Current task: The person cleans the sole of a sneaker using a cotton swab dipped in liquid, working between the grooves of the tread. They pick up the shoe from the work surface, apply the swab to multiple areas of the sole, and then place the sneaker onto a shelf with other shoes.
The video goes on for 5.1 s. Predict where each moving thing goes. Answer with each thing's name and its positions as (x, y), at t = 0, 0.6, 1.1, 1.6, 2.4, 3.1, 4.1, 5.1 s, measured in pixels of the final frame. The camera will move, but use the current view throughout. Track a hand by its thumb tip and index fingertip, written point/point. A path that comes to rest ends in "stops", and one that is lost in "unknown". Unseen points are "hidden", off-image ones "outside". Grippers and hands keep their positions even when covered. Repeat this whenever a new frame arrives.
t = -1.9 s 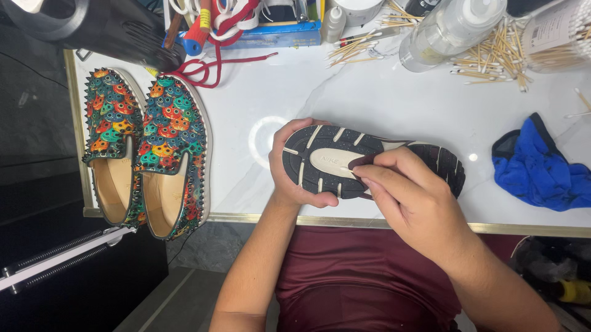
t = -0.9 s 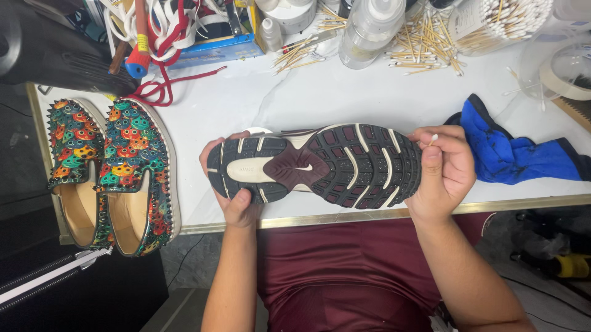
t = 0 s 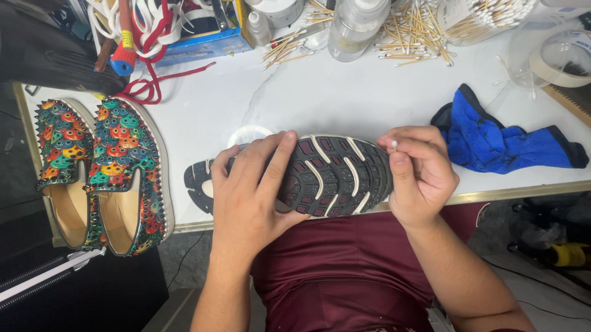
maroon and grey sneaker with black tread: (290, 177) (288, 185) (282, 173) (273, 162) stops
wooden cotton swab: (394, 147) (417, 16) (415, 21) (349, 140) (338, 150) (337, 147) (332, 134) (360, 144)
left hand: (311, 218)/(289, 133) (321, 208)/(310, 133) (331, 183)/(278, 117) (325, 167)/(246, 108) (326, 163)/(248, 108) (325, 162)/(248, 108) (325, 164)/(248, 108) (327, 170)/(260, 109)
right hand: (395, 153)/(394, 146) (419, 18)/(418, 15) (418, 27)/(423, 24) (351, 148)/(354, 142) (341, 163)/(341, 154) (338, 163)/(341, 158) (335, 149)/(336, 138) (362, 156)/(361, 147)

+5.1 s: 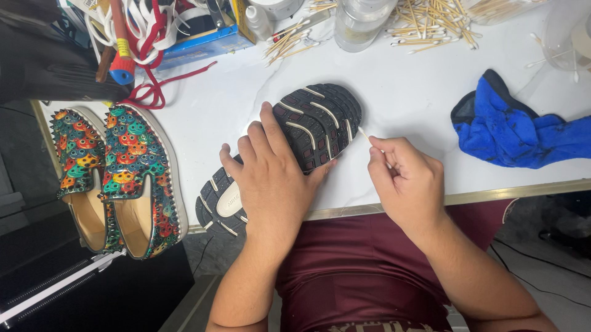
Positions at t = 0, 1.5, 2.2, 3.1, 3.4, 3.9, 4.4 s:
maroon and grey sneaker with black tread: (279, 163) (274, 160) (277, 161) (276, 161) (284, 169) (280, 168) (279, 176)
wooden cotton swab: (368, 138) (351, 113) (361, 125) (359, 114) (378, 122) (386, 134) (451, 43)
left hand: (334, 167)/(259, 106) (328, 177)/(279, 100) (321, 185)/(284, 106) (322, 180)/(283, 103) (328, 182)/(284, 115) (310, 191)/(245, 134) (319, 189)/(262, 126)
right hand: (371, 151)/(370, 141) (362, 126)/(356, 114) (373, 132)/(365, 120) (373, 122)/(361, 112) (393, 130)/(384, 120) (399, 137)/(401, 134) (443, 45)/(454, 39)

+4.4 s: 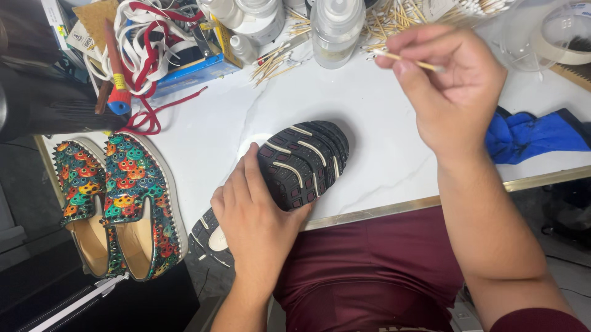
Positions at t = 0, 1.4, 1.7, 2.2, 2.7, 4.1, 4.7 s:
maroon and grey sneaker with black tread: (270, 191) (273, 187) (274, 186) (274, 185) (275, 187) (287, 164) (271, 182)
wooden cotton swab: (408, 61) (352, 151) (354, 153) (353, 146) (356, 139) (357, 125) (363, 135)
left hand: (309, 200)/(250, 146) (318, 192)/(253, 138) (319, 189)/(253, 137) (318, 189)/(256, 136) (316, 199)/(263, 135) (322, 184)/(280, 122) (318, 189)/(267, 123)
right hand: (402, 63)/(410, 57) (355, 159)/(358, 154) (357, 165)/(359, 159) (359, 155)/(358, 146) (366, 144)/(361, 135) (366, 138)/(361, 128) (373, 144)/(370, 137)

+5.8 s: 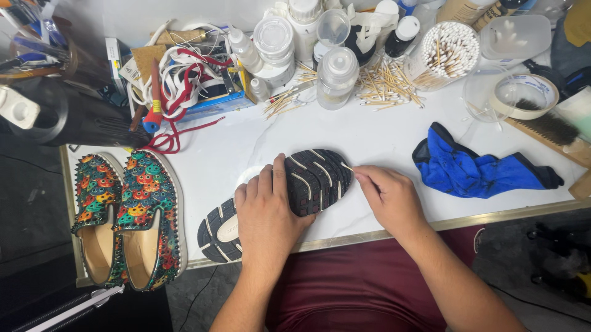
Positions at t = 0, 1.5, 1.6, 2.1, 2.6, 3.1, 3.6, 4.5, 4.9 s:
wooden cotton swab: (351, 169) (378, 102) (375, 77) (371, 64) (342, 170) (332, 163) (328, 160) (338, 180) (336, 170)
left hand: (316, 212)/(275, 153) (302, 214)/(275, 146) (303, 215)/(280, 145) (303, 216)/(280, 146) (305, 210)/(280, 143) (306, 210)/(280, 143) (304, 212)/(280, 144) (307, 204)/(280, 141) (307, 210)/(280, 144)
right hand: (359, 174)/(356, 167) (383, 107)/(386, 108) (383, 83)/(388, 87) (379, 65)/(380, 70) (346, 177)/(348, 171) (336, 171)/(337, 166) (333, 167)/(334, 162) (342, 188)/(345, 188) (340, 177)/(341, 174)

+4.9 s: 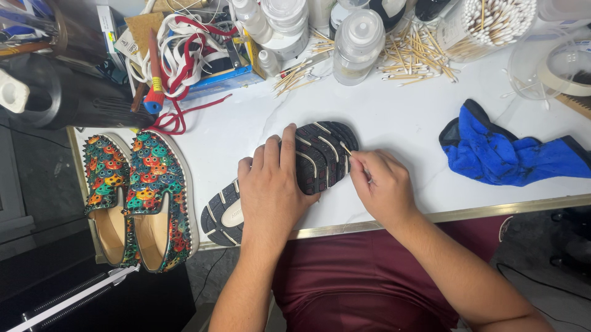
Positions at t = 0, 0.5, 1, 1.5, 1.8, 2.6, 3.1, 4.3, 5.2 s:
maroon and grey sneaker with black tread: (280, 184) (281, 178) (299, 191) (280, 184) (274, 177) (272, 180) (275, 178) (327, 163) (343, 179)
wooden cotton swab: (350, 152) (368, 132) (395, 163) (380, 157) (380, 143) (368, 151) (367, 147) (417, 105) (404, 119)
left hand: (318, 194)/(288, 125) (314, 204)/(274, 127) (322, 224)/(281, 147) (311, 204)/(275, 138) (308, 195)/(276, 128) (305, 202)/(279, 128) (309, 196)/(285, 124) (268, 199)/(253, 169) (284, 211)/(280, 182)
right hand: (354, 160)/(355, 156) (376, 138)/(375, 132) (406, 166)/(409, 159) (388, 156)/(391, 149) (384, 145)/(385, 140) (372, 158)/(372, 152) (371, 154)/(369, 151) (420, 110)/(425, 108) (442, 114)/(439, 116)

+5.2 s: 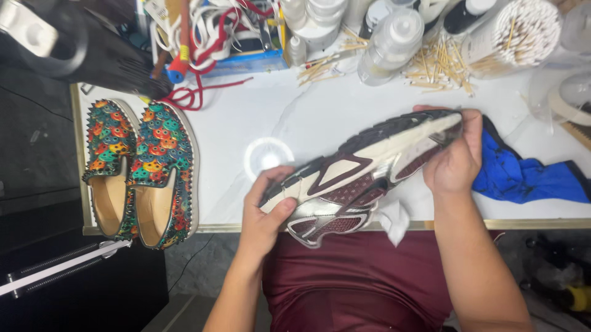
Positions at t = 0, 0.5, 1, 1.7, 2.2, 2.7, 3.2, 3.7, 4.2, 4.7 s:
maroon and grey sneaker with black tread: (356, 175) (346, 174) (295, 160) hidden hidden hidden hidden hidden hidden hidden
wooden cotton swab: (419, 124) (412, 130) (360, 120) (376, 92) (373, 92) (368, 88) (368, 85) (367, 87) (372, 84) (374, 90)
left hand: (295, 200)/(290, 172) (287, 212)/(277, 195) (285, 217)/(244, 181) (74, 63)/outside outside outside outside outside unknown
right hand: (455, 124)/(453, 125) (415, 133)/(415, 130) (364, 120)/(361, 120) (377, 96)/(381, 92) (373, 96)/(377, 93) (368, 92)/(371, 90) (367, 91)/(372, 87) (366, 92)/(371, 90) (371, 90)/(377, 88) (372, 96)/(377, 94)

